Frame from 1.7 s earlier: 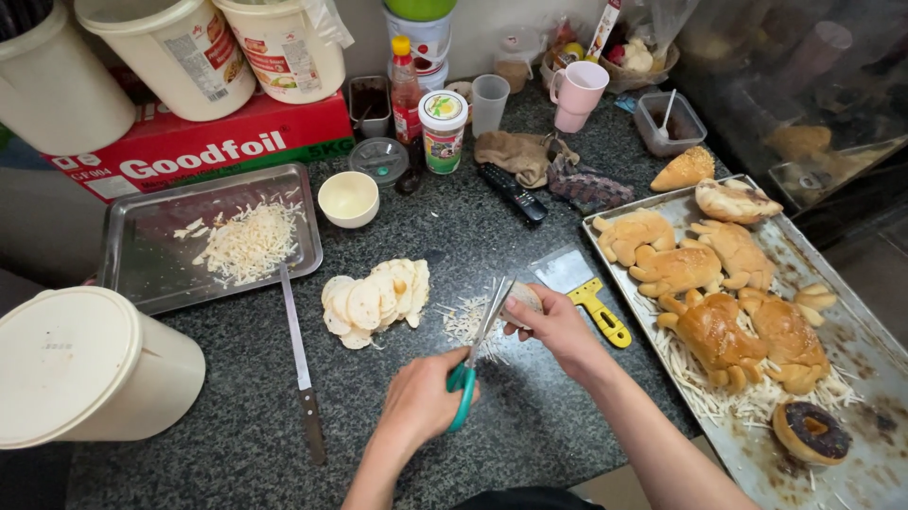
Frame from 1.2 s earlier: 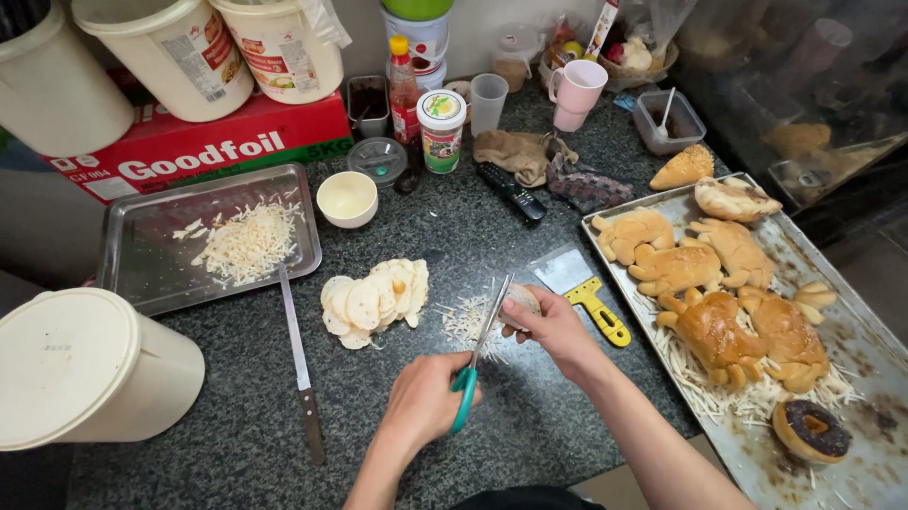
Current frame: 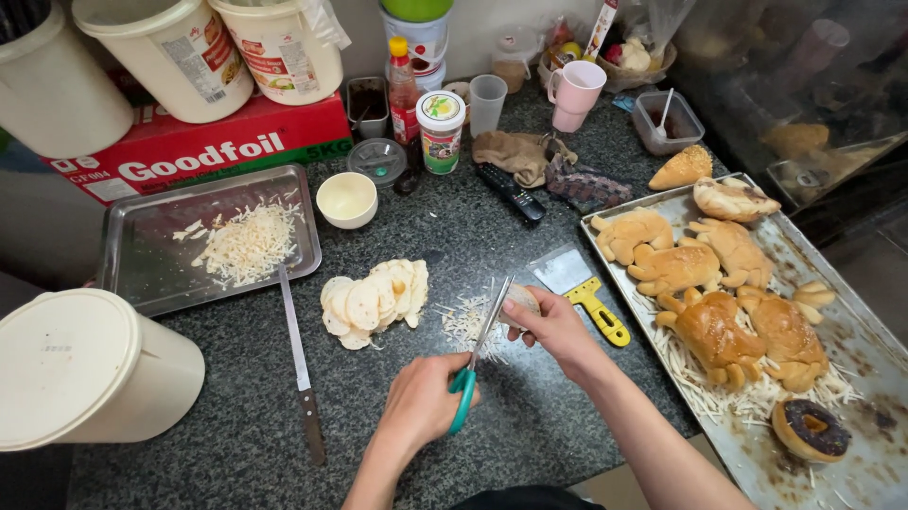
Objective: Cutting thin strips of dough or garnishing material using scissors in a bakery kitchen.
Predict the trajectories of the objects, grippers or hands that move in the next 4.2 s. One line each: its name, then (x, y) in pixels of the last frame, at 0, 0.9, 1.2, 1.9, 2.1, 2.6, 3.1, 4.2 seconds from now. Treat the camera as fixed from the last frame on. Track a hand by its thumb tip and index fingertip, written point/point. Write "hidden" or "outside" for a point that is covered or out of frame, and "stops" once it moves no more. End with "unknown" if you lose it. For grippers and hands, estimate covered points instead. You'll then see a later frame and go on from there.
left hand: (467, 396)/(472, 386) (470, 390)/(469, 365) (473, 393)/(472, 383) (473, 390)/(479, 369) (466, 383)/(464, 362) (474, 389)/(473, 372) (472, 394)/(481, 375) (470, 388)/(473, 378)

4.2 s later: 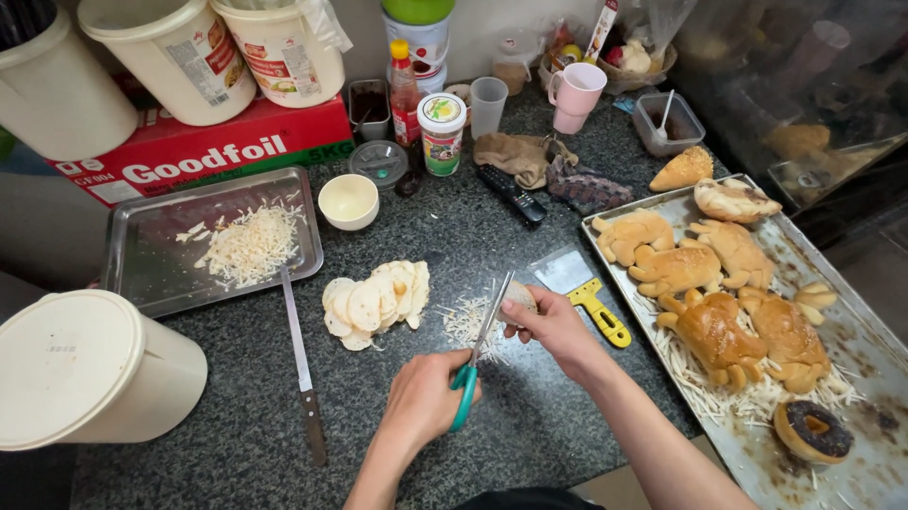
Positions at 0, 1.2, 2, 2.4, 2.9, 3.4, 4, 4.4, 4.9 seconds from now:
left hand: (470, 389)/(473, 378) (469, 397)/(474, 391) (468, 388)/(463, 359) (471, 388)/(471, 375) (472, 385)/(480, 373) (473, 390)/(465, 359) (469, 396)/(478, 384) (471, 382)/(464, 354) (474, 392)/(475, 379)

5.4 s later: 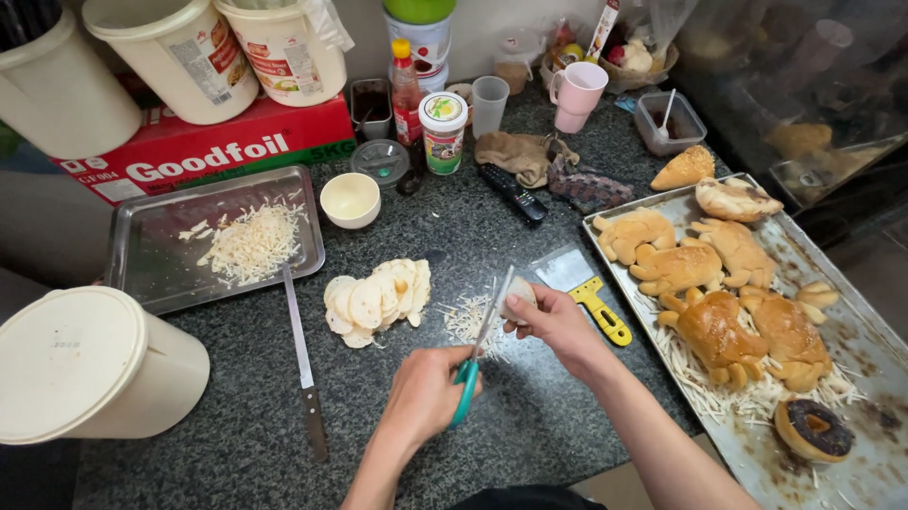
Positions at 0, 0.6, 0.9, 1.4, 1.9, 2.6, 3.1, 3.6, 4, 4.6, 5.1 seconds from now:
left hand: (475, 386)/(479, 361) (474, 390)/(468, 364) (471, 395)/(475, 391) (467, 377)/(465, 358) (474, 387)/(468, 382) (473, 383)/(476, 357) (473, 387)/(469, 361) (469, 391)/(473, 388) (467, 382)/(466, 358) (473, 388)/(473, 371) (471, 392)/(479, 380)

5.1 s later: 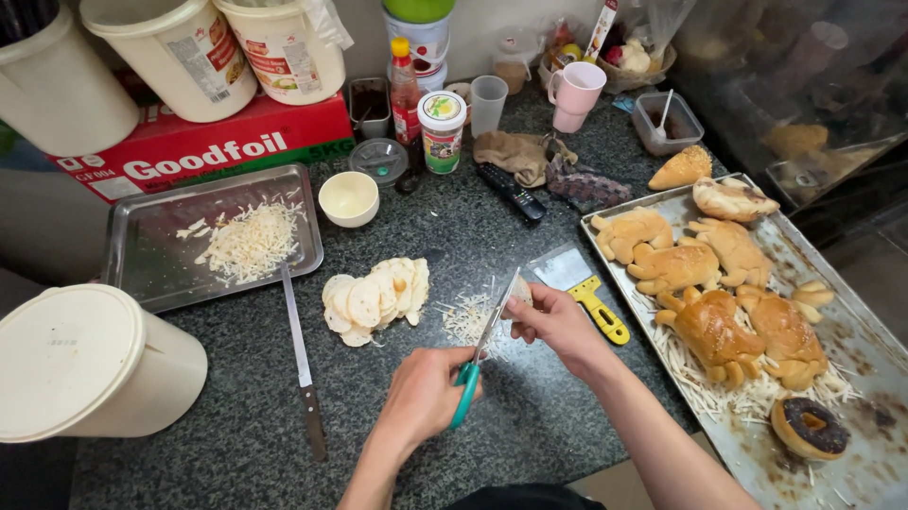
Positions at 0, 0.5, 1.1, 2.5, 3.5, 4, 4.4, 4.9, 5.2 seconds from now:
left hand: (472, 391)/(480, 379) (473, 389)/(466, 358) (473, 389)/(471, 370) (471, 388)/(472, 377) (461, 380)/(458, 355) (470, 392)/(472, 375) (469, 393)/(478, 379) (463, 382)/(465, 363) (469, 387)/(466, 358)

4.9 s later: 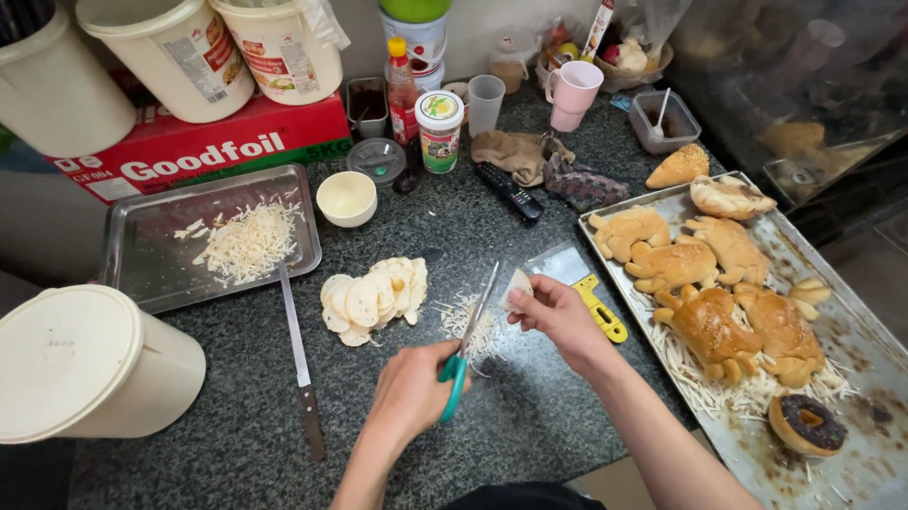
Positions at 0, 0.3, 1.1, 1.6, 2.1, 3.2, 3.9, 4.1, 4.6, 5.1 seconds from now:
left hand: (464, 380)/(466, 362) (470, 385)/(467, 357) (474, 385)/(471, 369) (473, 390)/(477, 384) (466, 381)/(467, 378) (474, 386)/(474, 375) (477, 382)/(479, 373) (472, 377)/(466, 351) (477, 385)/(474, 374) (474, 392)/(478, 386)

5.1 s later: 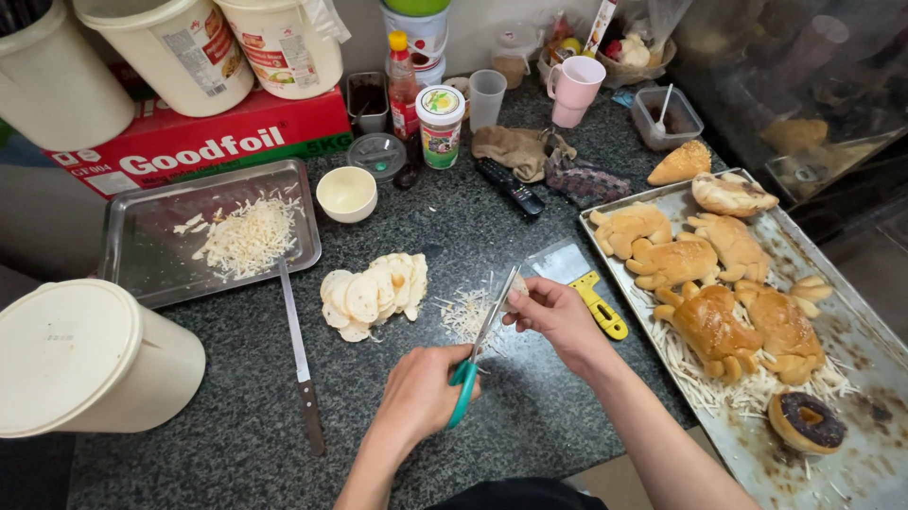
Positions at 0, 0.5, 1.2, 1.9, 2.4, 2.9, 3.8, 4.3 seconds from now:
left hand: (472, 389)/(475, 384) (473, 375)/(473, 357) (469, 383)/(470, 366) (468, 387)/(477, 383) (469, 384)/(466, 355) (472, 387)/(470, 383) (468, 375)/(463, 352) (466, 387)/(472, 374)

